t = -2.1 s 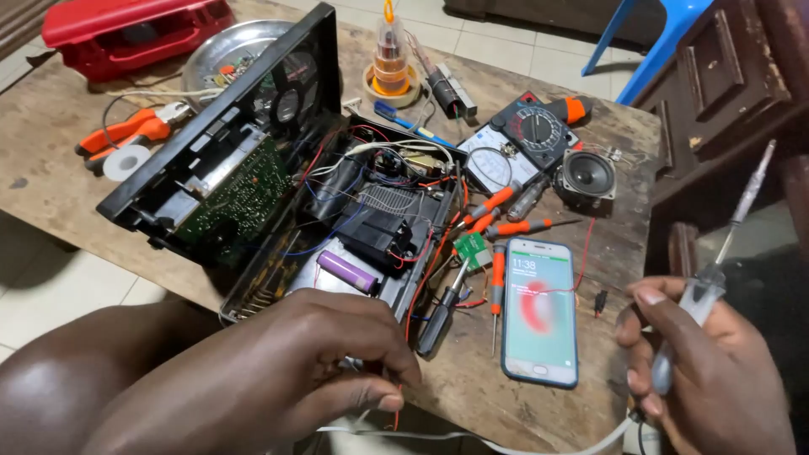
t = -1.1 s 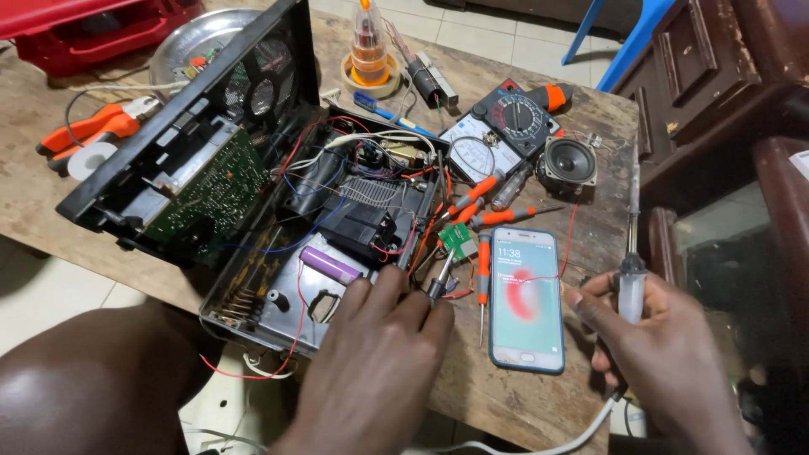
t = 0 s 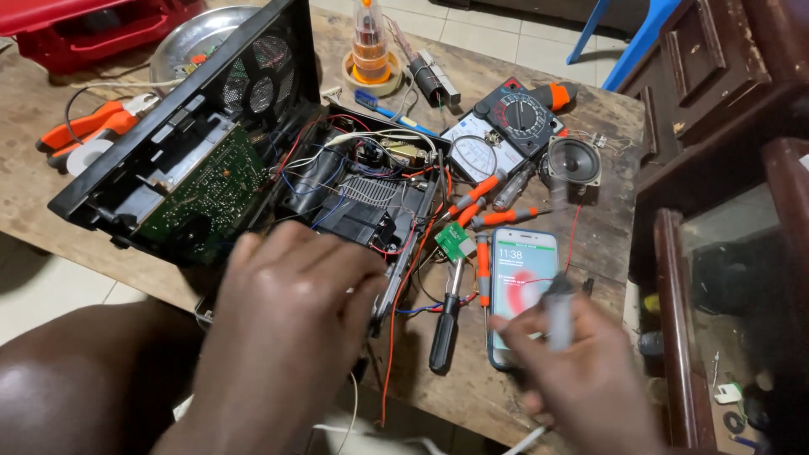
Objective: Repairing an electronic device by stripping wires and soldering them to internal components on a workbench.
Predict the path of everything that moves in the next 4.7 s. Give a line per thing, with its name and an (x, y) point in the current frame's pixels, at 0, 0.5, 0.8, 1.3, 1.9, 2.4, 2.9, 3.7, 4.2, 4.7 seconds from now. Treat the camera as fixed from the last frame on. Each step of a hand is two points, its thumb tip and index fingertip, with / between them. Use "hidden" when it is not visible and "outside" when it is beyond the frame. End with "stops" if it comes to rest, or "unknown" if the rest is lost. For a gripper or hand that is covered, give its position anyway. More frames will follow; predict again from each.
soldering iron with grey handle: (559, 291) (462, 303) (464, 301) (685, 271) (678, 251) (686, 257) (694, 256) (690, 257) stops
black-handled screwdriver: (447, 321) (450, 320) (456, 317) (583, 280) (607, 249) stops
left hand: (370, 287)/(380, 285) (365, 285)/(362, 277) (364, 282)/(362, 276) (401, 304)/(401, 307) (445, 333)/(445, 317) (435, 305)/(424, 301) (424, 286)/(424, 273) (437, 303)/(439, 294) (439, 301)/(438, 291) (443, 292)/(442, 287)
right hand: (508, 326)/(534, 338) (435, 340)/(477, 339) (449, 339)/(479, 339) (586, 317)/(599, 322) (634, 285)/(636, 286) (631, 292)/(641, 276) (635, 289)/(645, 278) (632, 293)/(643, 284) stops

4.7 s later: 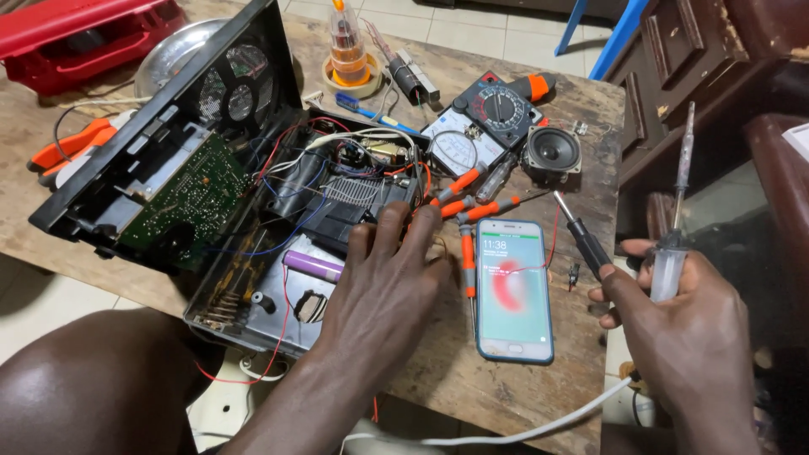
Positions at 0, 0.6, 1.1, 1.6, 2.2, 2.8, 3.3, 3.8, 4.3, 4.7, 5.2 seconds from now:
soldering iron with grey handle: (671, 243) (672, 235) (670, 240) (670, 238) (556, 326) (547, 331) (554, 327) (564, 340) (563, 329) (563, 337) (578, 331)
short thin piece of solder wire: hidden hidden hidden hidden (449, 311) (437, 331) (438, 329) (439, 334) (438, 325) (440, 321) (448, 315)
left hand: (426, 286)/(426, 281) (429, 308)/(435, 307) (429, 300)/(430, 301) (436, 299)/(431, 297) (417, 330)/(430, 305) (389, 335)/(390, 336) (408, 344)/(417, 345) (421, 336)/(421, 351) (413, 328)/(419, 333) (419, 327)/(428, 337) (426, 325)/(429, 329)
right hand: (616, 280)/(626, 268) (614, 275)/(626, 266) (614, 282)/(627, 275) (612, 281)/(626, 271) (461, 343)/(516, 367) (449, 354)/(500, 373) (455, 349)/(496, 361) (455, 353)/(507, 374) (459, 347)/(503, 361) (455, 344)/(498, 362) (466, 340)/(512, 357)

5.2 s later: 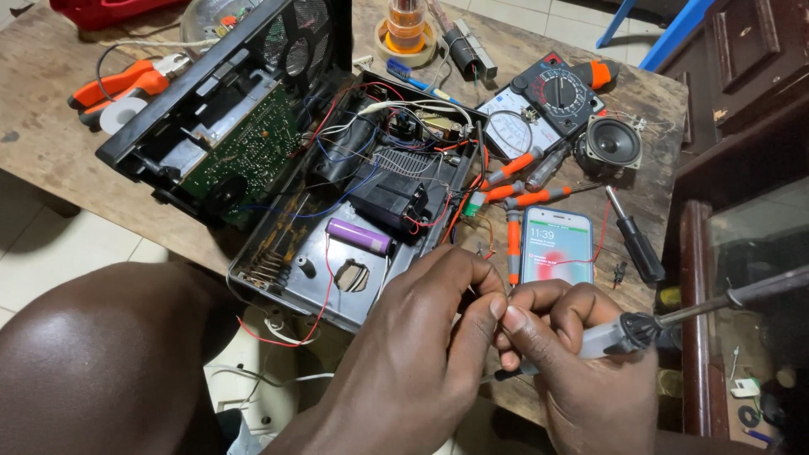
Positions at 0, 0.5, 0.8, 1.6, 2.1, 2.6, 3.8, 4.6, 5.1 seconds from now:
soldering iron with grey handle: (640, 330) (634, 335) (629, 333) (636, 330) (640, 339) (636, 346) (628, 345) (579, 361) (576, 370)
thin white wire: hidden hidden hidden hidden hidden hidden hidden (374, 434) (395, 424)
short thin piece of solder wire: (504, 301) (499, 300) (501, 298) (504, 300) (499, 304) (498, 307) (494, 314) (457, 339) (450, 346)
left hand: (489, 307)/(489, 312) (479, 307)/(477, 283) (483, 303)/(481, 282) (486, 303)/(485, 291) (478, 301)/(481, 282) (472, 303)/(481, 285) (465, 315)/(474, 306) (409, 386)/(409, 379) (432, 366)/(437, 362)
right hand: (516, 327)/(564, 349) (510, 331)/(563, 353) (511, 326)/(558, 350) (516, 328)/(564, 352) (514, 332)/(569, 357) (512, 332)/(563, 354) (502, 336)/(555, 359) (471, 354)/(523, 388) (461, 364)/(512, 396)

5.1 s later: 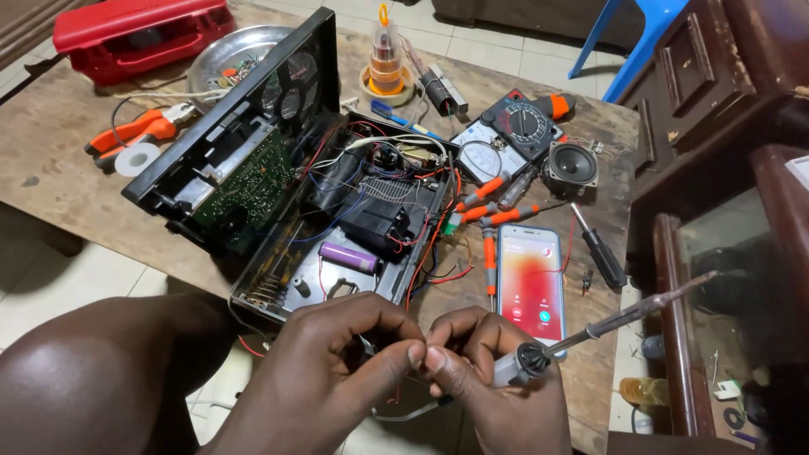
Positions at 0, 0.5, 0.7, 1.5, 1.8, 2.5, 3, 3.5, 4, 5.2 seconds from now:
soldering iron with grey handle: (533, 358) (539, 354) (552, 350) (558, 347) (575, 346) (589, 345) (585, 345) (565, 361) (560, 361) (581, 349)
thin white wire: (374, 402) (374, 414) (361, 404) (416, 327) (435, 309) (453, 314) (452, 324) (449, 331) (446, 327) (454, 322)
short thin piece of solder wire: (426, 344) (430, 341) (440, 337) (442, 338) (456, 331) (467, 321) (463, 323) (458, 329) (456, 326) (463, 320)
left hand: (408, 357)/(413, 356) (355, 433)/(368, 435) (340, 415)/(381, 413) (403, 340)/(406, 337) (428, 324)/(435, 313) (442, 328)/(454, 319) (438, 328)/(447, 331) (438, 337)/(437, 348) (436, 341)/(441, 337) (449, 330)/(452, 327)
right hand: (436, 359)/(481, 385) (441, 358)/(489, 382) (450, 354)/(499, 378) (454, 354)/(503, 376) (470, 350)/(510, 367) (483, 346)/(523, 366) (475, 343)/(519, 366) (468, 352)/(508, 376) (466, 348)/(506, 375) (471, 353)/(519, 366)

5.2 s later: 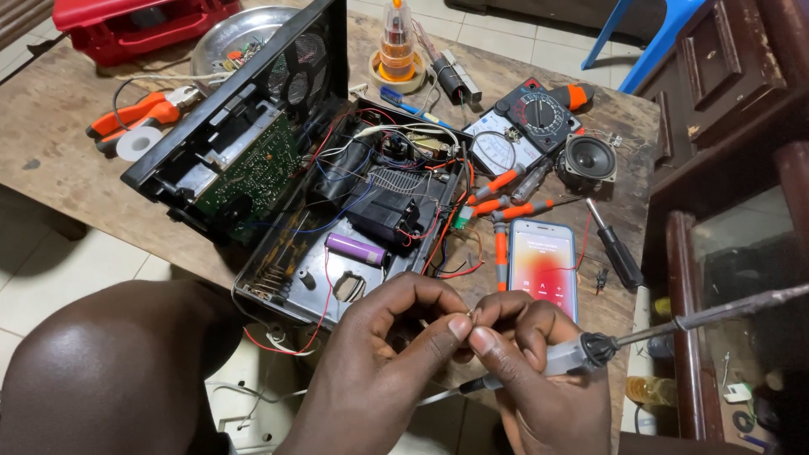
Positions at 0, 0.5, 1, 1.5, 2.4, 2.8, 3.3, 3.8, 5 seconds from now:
soldering iron with grey handle: (598, 349) (589, 344) (590, 342) (593, 347) (594, 348) (611, 358) (599, 360) (601, 351) (605, 366)
left hand: (460, 326)/(463, 323) (462, 327)/(466, 332) (459, 335)/(459, 340) (459, 327)/(465, 332) (467, 332)/(467, 338) (452, 330)/(457, 332) (452, 335)/(454, 335) (450, 338)/(454, 337) (443, 339)/(450, 343)

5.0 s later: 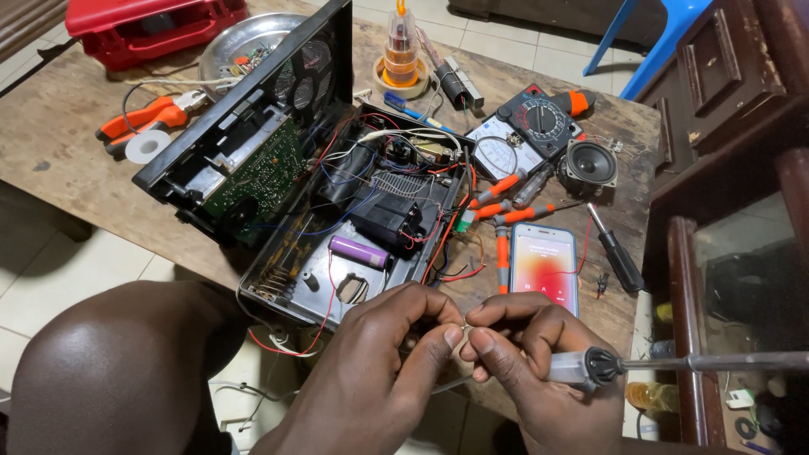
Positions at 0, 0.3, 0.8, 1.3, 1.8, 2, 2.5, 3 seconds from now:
soldering iron with grey handle: (602, 365) (586, 373) (591, 359) (593, 353) (610, 355) (597, 339) (537, 309) (585, 290)
thin white wire: (460, 329) (458, 333) (467, 326) (469, 326) (461, 315) (453, 305) (427, 272) (427, 279)
short thin piece of solder wire: (466, 329) (463, 333) (475, 323) (477, 323) (469, 313) (460, 302) (434, 267) (434, 275)
left hand: (442, 337)/(449, 342) (444, 344)/(446, 339) (456, 343)/(460, 333) (464, 341)/(459, 334) (451, 331)/(449, 327) (444, 322)/(445, 315) (419, 288)/(424, 284) (417, 292)/(425, 294)
right hand: (485, 347)/(534, 374) (479, 350)/(526, 385) (485, 342)/(531, 373) (487, 339)/(528, 369) (497, 342)/(545, 372) (493, 334)/(536, 358) (515, 315)/(481, 313) (579, 294)/(523, 280)

